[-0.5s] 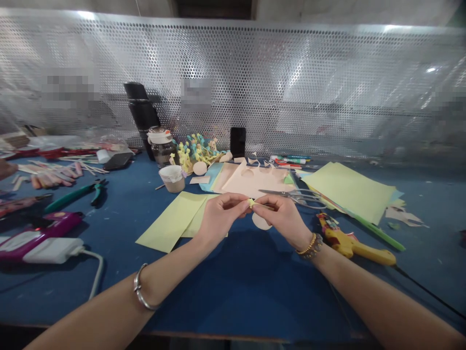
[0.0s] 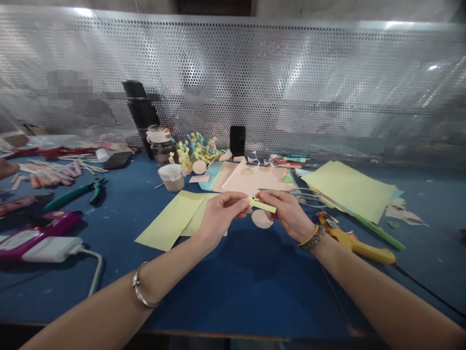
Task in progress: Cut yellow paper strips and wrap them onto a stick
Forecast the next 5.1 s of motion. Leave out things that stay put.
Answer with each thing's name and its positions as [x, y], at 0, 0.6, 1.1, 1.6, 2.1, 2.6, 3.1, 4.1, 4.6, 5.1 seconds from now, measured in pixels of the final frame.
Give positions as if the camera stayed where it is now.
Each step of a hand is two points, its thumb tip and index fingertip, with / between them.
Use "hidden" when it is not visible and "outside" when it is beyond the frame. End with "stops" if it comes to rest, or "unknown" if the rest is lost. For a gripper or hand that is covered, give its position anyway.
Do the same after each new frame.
right hand: [260, 194]/[256, 199] [253, 204]/[253, 206] [255, 202]/[253, 206] [252, 205]/[253, 206] stops

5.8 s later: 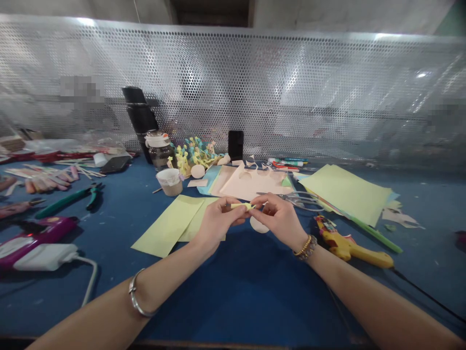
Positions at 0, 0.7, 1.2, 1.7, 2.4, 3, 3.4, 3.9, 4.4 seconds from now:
right hand: [251, 210]/[251, 205] [257, 201]/[258, 204] [257, 200]/[258, 204] [257, 199]/[259, 204] [249, 208]/[250, 212] [250, 207]/[252, 212] [252, 206]/[255, 211] [250, 208]/[253, 213] [249, 210]/[251, 214]

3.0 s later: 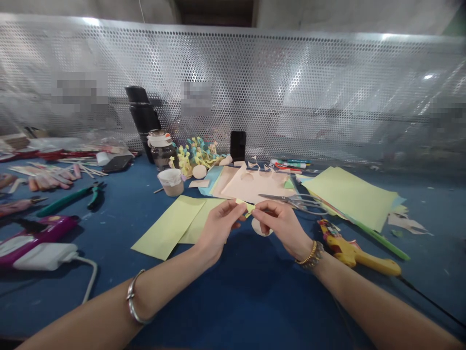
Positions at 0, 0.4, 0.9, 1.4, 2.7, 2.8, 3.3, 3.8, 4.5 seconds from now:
right hand: [252, 209]/[254, 215] [254, 208]/[257, 214] [252, 211]/[255, 216] [252, 213]/[253, 216] [251, 214]/[252, 216] [251, 214]/[253, 217] [260, 203]/[255, 211] [252, 210]/[252, 213] [252, 211]/[255, 215]

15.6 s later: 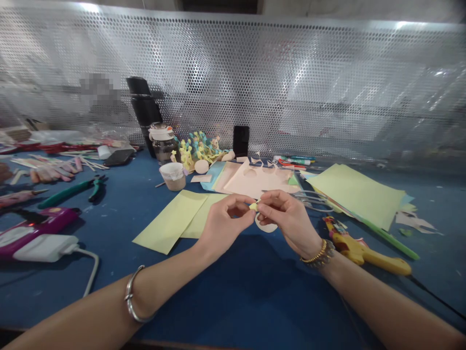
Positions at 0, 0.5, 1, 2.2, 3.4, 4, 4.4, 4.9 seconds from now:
left hand: [256, 212]/[254, 205] [256, 210]/[253, 204] [256, 208]/[252, 202] [257, 207]/[254, 201] [257, 203]/[255, 196] stops

